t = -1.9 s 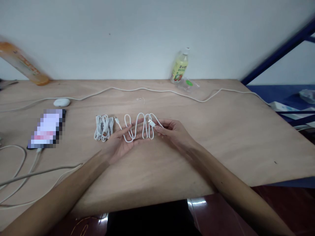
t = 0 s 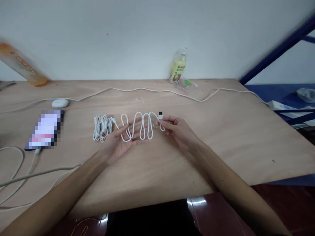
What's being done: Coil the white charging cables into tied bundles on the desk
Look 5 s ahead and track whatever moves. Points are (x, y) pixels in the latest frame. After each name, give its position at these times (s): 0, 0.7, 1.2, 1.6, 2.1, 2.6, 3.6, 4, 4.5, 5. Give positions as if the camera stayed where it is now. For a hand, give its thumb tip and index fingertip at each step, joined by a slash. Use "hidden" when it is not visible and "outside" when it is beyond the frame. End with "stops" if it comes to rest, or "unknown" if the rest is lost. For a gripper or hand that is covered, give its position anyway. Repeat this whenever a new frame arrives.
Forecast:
white charging cable: (140, 126) (140, 126) (141, 127) (142, 127) (144, 131) (142, 132) (142, 132) (143, 131) stops
left hand: (131, 124)/(140, 115) (132, 123)/(140, 116) (132, 123)/(143, 117) (138, 131)/(141, 113) (131, 121)/(147, 121) (120, 115)/(143, 120) (118, 115)/(141, 121) (122, 116)/(136, 111) (124, 120)/(130, 125) (133, 123)/(131, 127)

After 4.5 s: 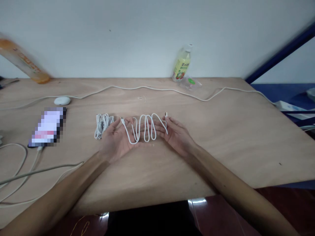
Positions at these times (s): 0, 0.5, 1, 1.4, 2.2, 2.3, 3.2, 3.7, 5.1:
white charging cable: (145, 128) (146, 129) (146, 131) (146, 132) (145, 134) (145, 134) (145, 134) (145, 134) (150, 135)
left hand: (125, 119)/(132, 124) (135, 122)/(133, 126) (136, 121)/(143, 126) (143, 127)/(142, 128) (147, 128)/(142, 129) (146, 127)/(142, 129) (146, 128)/(143, 129) (147, 129)/(142, 131) (140, 124)/(146, 136)
right hand: (161, 117)/(161, 120) (158, 120)/(156, 126) (155, 124)/(148, 128) (154, 126)/(146, 131) (151, 128)/(145, 133) (151, 128)/(145, 134) (151, 128)/(145, 134) (152, 127)/(149, 136) (161, 118)/(168, 134)

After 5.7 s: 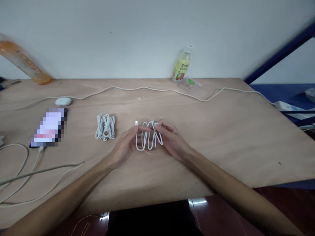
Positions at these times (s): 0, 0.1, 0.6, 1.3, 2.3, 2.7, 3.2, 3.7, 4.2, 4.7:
white charging cable: (149, 136) (148, 137) (149, 138) (149, 137) (149, 133) (150, 133) (148, 131) (147, 127) stops
left hand: (141, 125)/(151, 133) (143, 126)/(153, 132) (143, 128)/(155, 127) (144, 128)/(156, 127) (139, 122)/(148, 116) (146, 129)/(153, 127) (143, 125)/(148, 121) (133, 118)/(137, 121) (125, 119)/(128, 123) (129, 119)/(134, 118)
right hand: (155, 125)/(157, 132) (153, 126)/(157, 133) (150, 129)/(157, 135) (149, 129)/(157, 135) (157, 121)/(157, 131) (161, 118)/(157, 124) (154, 123)/(151, 126) (160, 117)/(153, 119) (162, 115)/(156, 118) (162, 116)/(154, 116)

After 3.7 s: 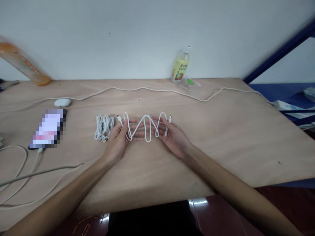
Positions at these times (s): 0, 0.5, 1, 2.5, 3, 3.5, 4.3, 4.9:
white charging cable: (147, 127) (146, 126) (146, 127) (142, 152) (142, 158) (151, 150) (150, 150) (144, 149)
left hand: (132, 119)/(136, 121) (124, 119)/(128, 124) (128, 120)/(133, 119) (156, 155)/(157, 149) (158, 154)/(151, 158) (153, 139)/(146, 155) (147, 142)/(145, 157) (146, 139)/(142, 155)
right hand: (159, 117)/(152, 119) (161, 115)/(155, 119) (162, 116)/(153, 116) (147, 139)/(139, 138) (145, 147)/(143, 151) (147, 143)/(147, 149) (150, 139)/(154, 153) (147, 140)/(150, 151)

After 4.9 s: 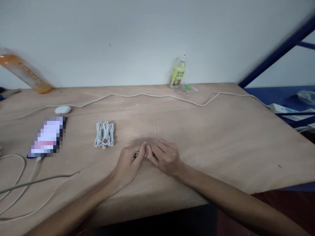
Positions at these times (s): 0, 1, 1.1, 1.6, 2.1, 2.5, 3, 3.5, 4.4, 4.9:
white charging cable: (144, 155) (149, 147) stops
left hand: (146, 145)/(142, 161) (148, 137)/(148, 149) (148, 138)/(149, 149) (146, 139)/(145, 154) (145, 137)/(142, 153) (144, 138)/(144, 151) (146, 140)/(147, 152) (145, 139)/(143, 154) (144, 140)/(144, 155) (144, 139)/(146, 151)
right hand: (148, 146)/(150, 157) (150, 136)/(150, 150) (151, 136)/(151, 150) (148, 139)/(151, 150) (147, 139)/(150, 148) (149, 139)/(149, 148) (150, 138)/(150, 149) (150, 138)/(151, 149) (149, 141)/(150, 150) (149, 137)/(151, 152)

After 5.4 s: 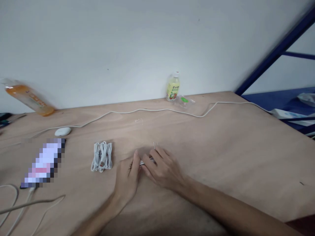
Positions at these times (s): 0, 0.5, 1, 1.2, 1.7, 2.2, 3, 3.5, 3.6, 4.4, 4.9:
white charging cable: (145, 161) (146, 166) (146, 170) (148, 168) (153, 164) (154, 157) (161, 162) (155, 168) (154, 168) (152, 168) (150, 173)
left hand: (140, 153)/(136, 174) (143, 157)/(145, 171) (144, 159)/(146, 174) (146, 161)/(149, 171) (144, 158)/(150, 167) (145, 159)/(150, 169) (160, 173)/(162, 167) (149, 172)/(149, 164) (156, 178)/(151, 162) (145, 165)/(149, 170) (146, 161)/(146, 171)
right hand: (141, 163)/(142, 159) (144, 160)/(147, 168) (147, 161)/(149, 170) (149, 159)/(150, 170) (147, 158)/(147, 164) (144, 155)/(150, 158) (148, 152)/(157, 164) (144, 170)/(148, 169) (146, 170)/(145, 166) (150, 168)/(147, 171) (145, 171)/(140, 165)

